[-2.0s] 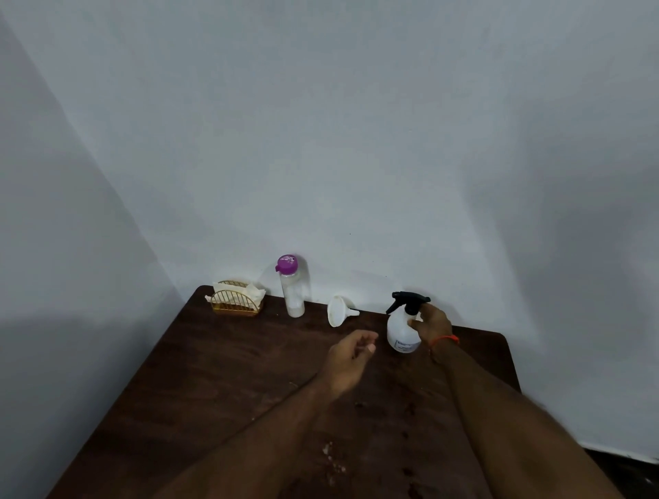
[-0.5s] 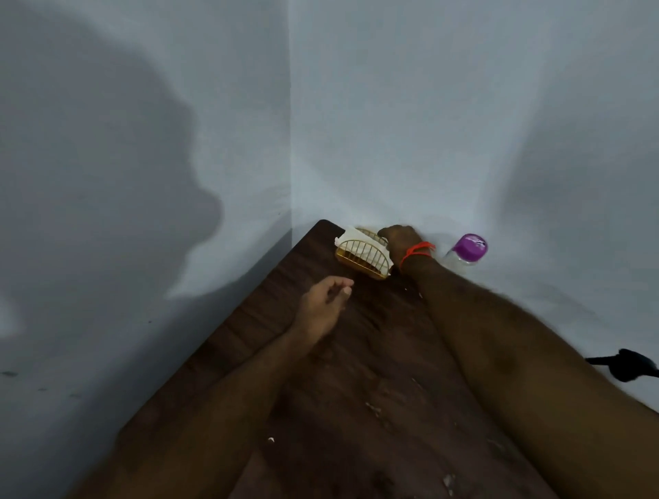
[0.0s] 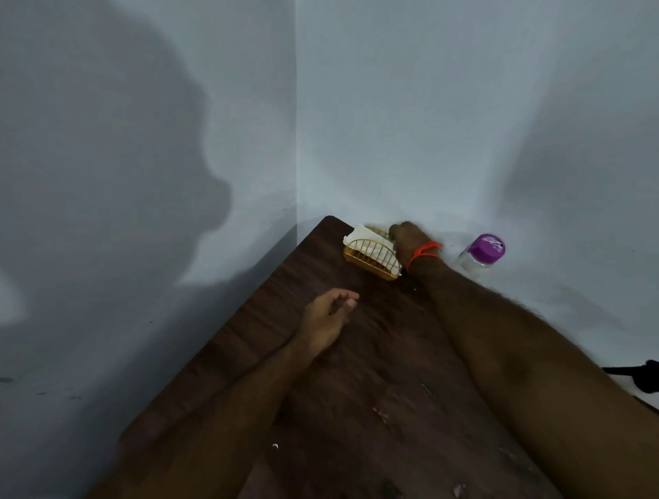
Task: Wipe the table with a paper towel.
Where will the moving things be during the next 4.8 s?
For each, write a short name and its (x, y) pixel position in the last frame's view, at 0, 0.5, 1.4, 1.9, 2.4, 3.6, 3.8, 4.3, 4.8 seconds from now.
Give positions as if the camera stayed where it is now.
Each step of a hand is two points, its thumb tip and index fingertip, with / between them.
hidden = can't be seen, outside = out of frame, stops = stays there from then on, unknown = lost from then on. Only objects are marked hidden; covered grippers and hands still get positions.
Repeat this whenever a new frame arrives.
white paper towel: hidden (394, 239) (394, 273) (455, 348) outside outside outside (468, 484) (488, 496)
left hand: (351, 299)/(358, 294) (359, 307)/(366, 302) (367, 262)/(384, 270) (440, 335)/(436, 333) (495, 471)/(501, 466) outside outside (426, 483)/(438, 492) (458, 466)/(463, 465)

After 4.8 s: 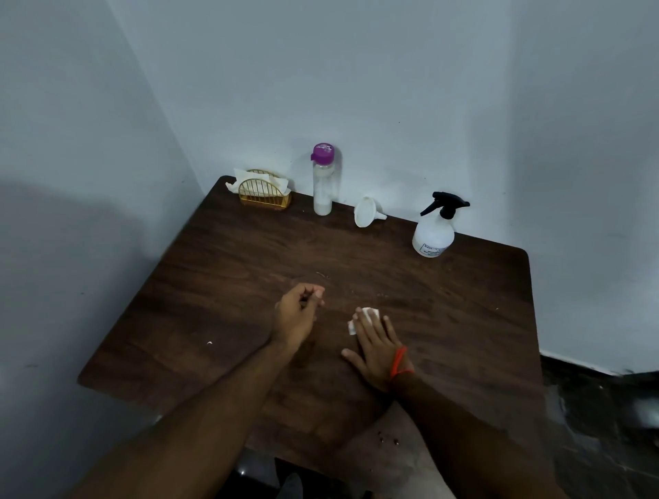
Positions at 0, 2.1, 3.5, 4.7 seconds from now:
white paper towel: (364, 319) hidden (412, 335) (383, 329)
left hand: (317, 291)/(322, 290) (287, 303)/(297, 300) (330, 314)/(341, 313) (333, 324)/(343, 325)
right hand: (346, 350)/(358, 322) (340, 352)/(357, 317) (403, 351)/(407, 343) (357, 364)/(371, 348)

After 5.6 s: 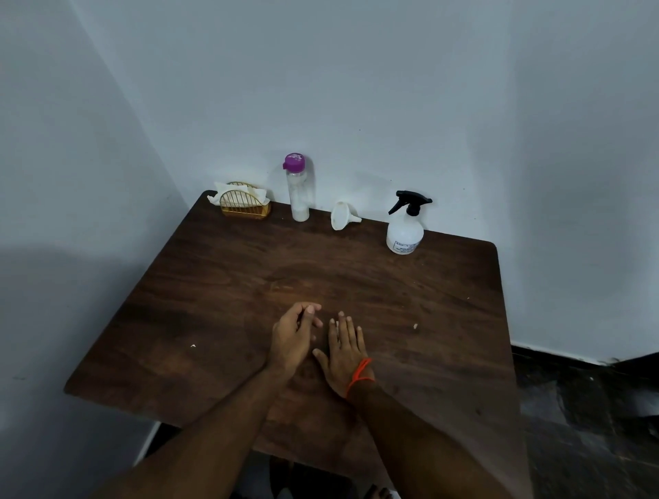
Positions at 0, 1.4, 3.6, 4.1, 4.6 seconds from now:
left hand: (310, 306)/(320, 307) (312, 294)/(322, 296) (304, 297)/(316, 298) (261, 301)/(271, 300) (261, 308)/(273, 308)

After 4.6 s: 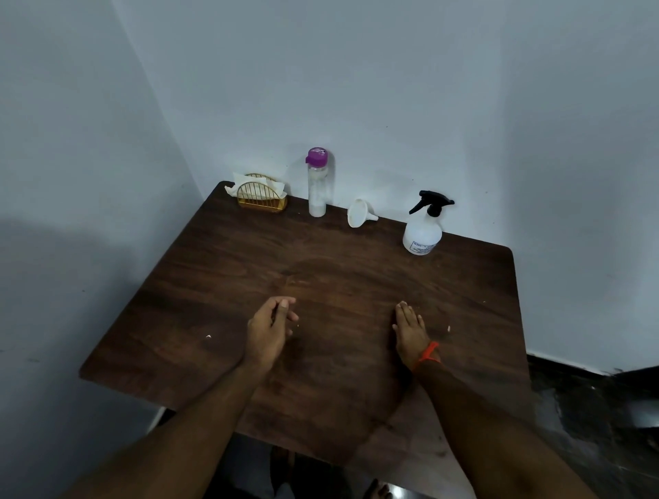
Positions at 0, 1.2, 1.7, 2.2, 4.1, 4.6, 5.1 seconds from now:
white paper towel: hidden (455, 332) (365, 341) (269, 350) hidden hidden (401, 344)
left hand: (283, 301)/(295, 301) (303, 310)/(314, 313) (279, 300)/(289, 301) (237, 301)/(248, 298) (267, 295)/(278, 294) (308, 292)/(319, 295) (382, 292)/(392, 295)
right hand: (396, 325)/(398, 308) (462, 341)/(459, 335) unknown

